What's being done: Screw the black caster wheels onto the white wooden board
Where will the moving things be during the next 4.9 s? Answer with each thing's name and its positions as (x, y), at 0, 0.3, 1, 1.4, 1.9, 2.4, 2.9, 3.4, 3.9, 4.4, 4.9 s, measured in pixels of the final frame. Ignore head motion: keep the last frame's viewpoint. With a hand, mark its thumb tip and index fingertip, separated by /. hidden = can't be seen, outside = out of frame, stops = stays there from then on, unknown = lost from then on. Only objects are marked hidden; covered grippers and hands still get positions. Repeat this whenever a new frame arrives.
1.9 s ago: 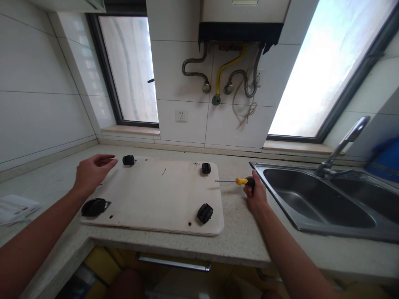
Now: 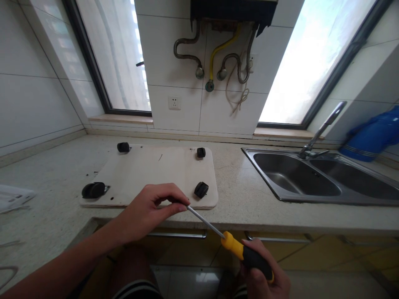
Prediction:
yellow and black screwdriver: (231, 243) (238, 238) (254, 236) (254, 236) (255, 237) (256, 237) (266, 227) (247, 208) (241, 204) (240, 202) (230, 187)
small dark screw: hidden (196, 199) (223, 195) (222, 196) (224, 196) (226, 196) (229, 185) (214, 192) (213, 194) stops
left hand: (187, 204)/(189, 206) (188, 202)/(194, 184) (173, 215)/(193, 186) (172, 213)/(193, 186) (171, 192)/(197, 181) (172, 206)/(193, 175) (203, 194)/(203, 176) (203, 193)/(203, 179) (201, 194)/(203, 178) (201, 195)/(204, 183) (201, 194)/(203, 184)
right hand: (251, 266)/(245, 245) (263, 256)/(248, 239) (280, 251)/(259, 245) (278, 251)/(258, 243) (281, 253)/(260, 247) (276, 248)/(260, 249) (291, 244)/(279, 236) (261, 212)/(263, 210) (249, 202)/(253, 201) (245, 200)/(250, 199) (224, 185)/(233, 184)

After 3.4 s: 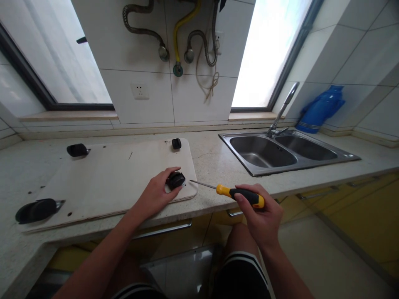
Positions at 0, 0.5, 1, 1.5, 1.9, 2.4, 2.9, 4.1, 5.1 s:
yellow and black screwdriver: (223, 190) (216, 188) (214, 186) (203, 174) (192, 169) (186, 171) (188, 169) stops
right hand: (235, 191)/(237, 189) (223, 185)/(227, 183) (219, 183)/(224, 181) (196, 172)/(206, 170) (183, 168)/(188, 154) (180, 165)/(183, 153) (181, 163)/(184, 153) (183, 170)/(195, 151) (185, 172)/(187, 154)

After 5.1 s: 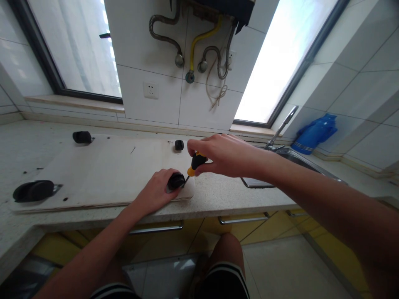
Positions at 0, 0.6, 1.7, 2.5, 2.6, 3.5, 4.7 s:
yellow and black screwdriver: (193, 169) (190, 170) (209, 149) (203, 149) (202, 149) (202, 156) (198, 162)
right hand: (188, 173)/(192, 156) (187, 173)/(189, 154) (207, 131)/(226, 141) (211, 139)/(212, 149) (211, 139)/(212, 149) (209, 140)/(209, 150) (198, 146)/(205, 154)

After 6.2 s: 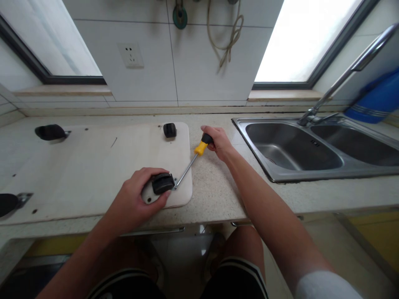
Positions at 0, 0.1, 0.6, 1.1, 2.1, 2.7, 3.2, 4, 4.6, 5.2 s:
yellow and black screwdriver: (200, 149) (201, 150) (222, 129) (220, 116) (220, 117) (197, 127) (187, 135) (187, 136) (195, 129) (234, 123)
small dark screw: hidden hidden hidden hidden hidden hidden (147, 127) (150, 136) (158, 125) (199, 60)
left hand: (167, 190)/(166, 175) (166, 190)/(167, 175) (130, 180)/(129, 162) outside (15, 172)/(18, 177) (121, 132)/(120, 130) (148, 133)/(145, 130) (149, 136)/(149, 135) (145, 134)/(140, 125) (158, 184)/(167, 162)
right hand: (198, 127)/(210, 139) (200, 126)/(211, 138) (230, 115)/(224, 129) (231, 114)/(223, 124) (217, 119)/(214, 124) (195, 138)/(198, 129) (193, 141)/(190, 133) (195, 139)/(191, 132) (202, 134)/(199, 127) (232, 141)/(241, 126)

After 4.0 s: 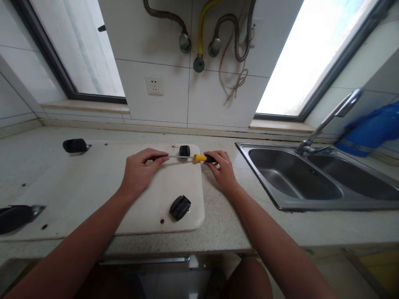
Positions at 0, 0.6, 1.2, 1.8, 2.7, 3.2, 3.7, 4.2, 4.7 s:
yellow and black screwdriver: (198, 158) (206, 152) (248, 153) (267, 112) (143, 178) (141, 184) (133, 194) (158, 187) (155, 188)
black caster wheel: (180, 208) (180, 208) (180, 200) (185, 197) stops
small dark screw: (168, 156) (173, 146) (222, 104) (156, 167) hidden hidden hidden hidden hidden
left hand: (168, 156)/(167, 156) (166, 155)/(160, 146) (174, 205)/(185, 183) (192, 208)/(185, 173) (189, 208)/(182, 174) (191, 208)/(184, 173) (191, 206)/(187, 182) (189, 207)/(184, 182) (189, 208)/(185, 186)
right hand: (206, 161)/(202, 154) (212, 157)/(210, 151) (246, 169)/(253, 156) unknown

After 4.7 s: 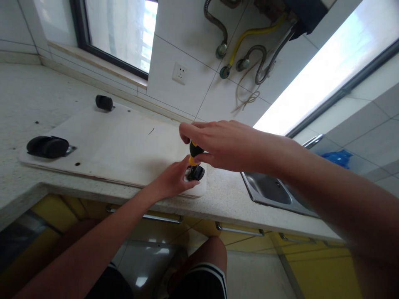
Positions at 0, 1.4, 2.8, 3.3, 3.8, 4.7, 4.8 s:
yellow and black screwdriver: (195, 155) (195, 156) (199, 150) (204, 143) stops
right hand: (188, 158)/(187, 143) (187, 157)/(190, 144) (189, 143)/(187, 133) (195, 146)/(188, 139) (189, 148)/(188, 135) (194, 128)/(201, 136) (199, 125)/(202, 137)

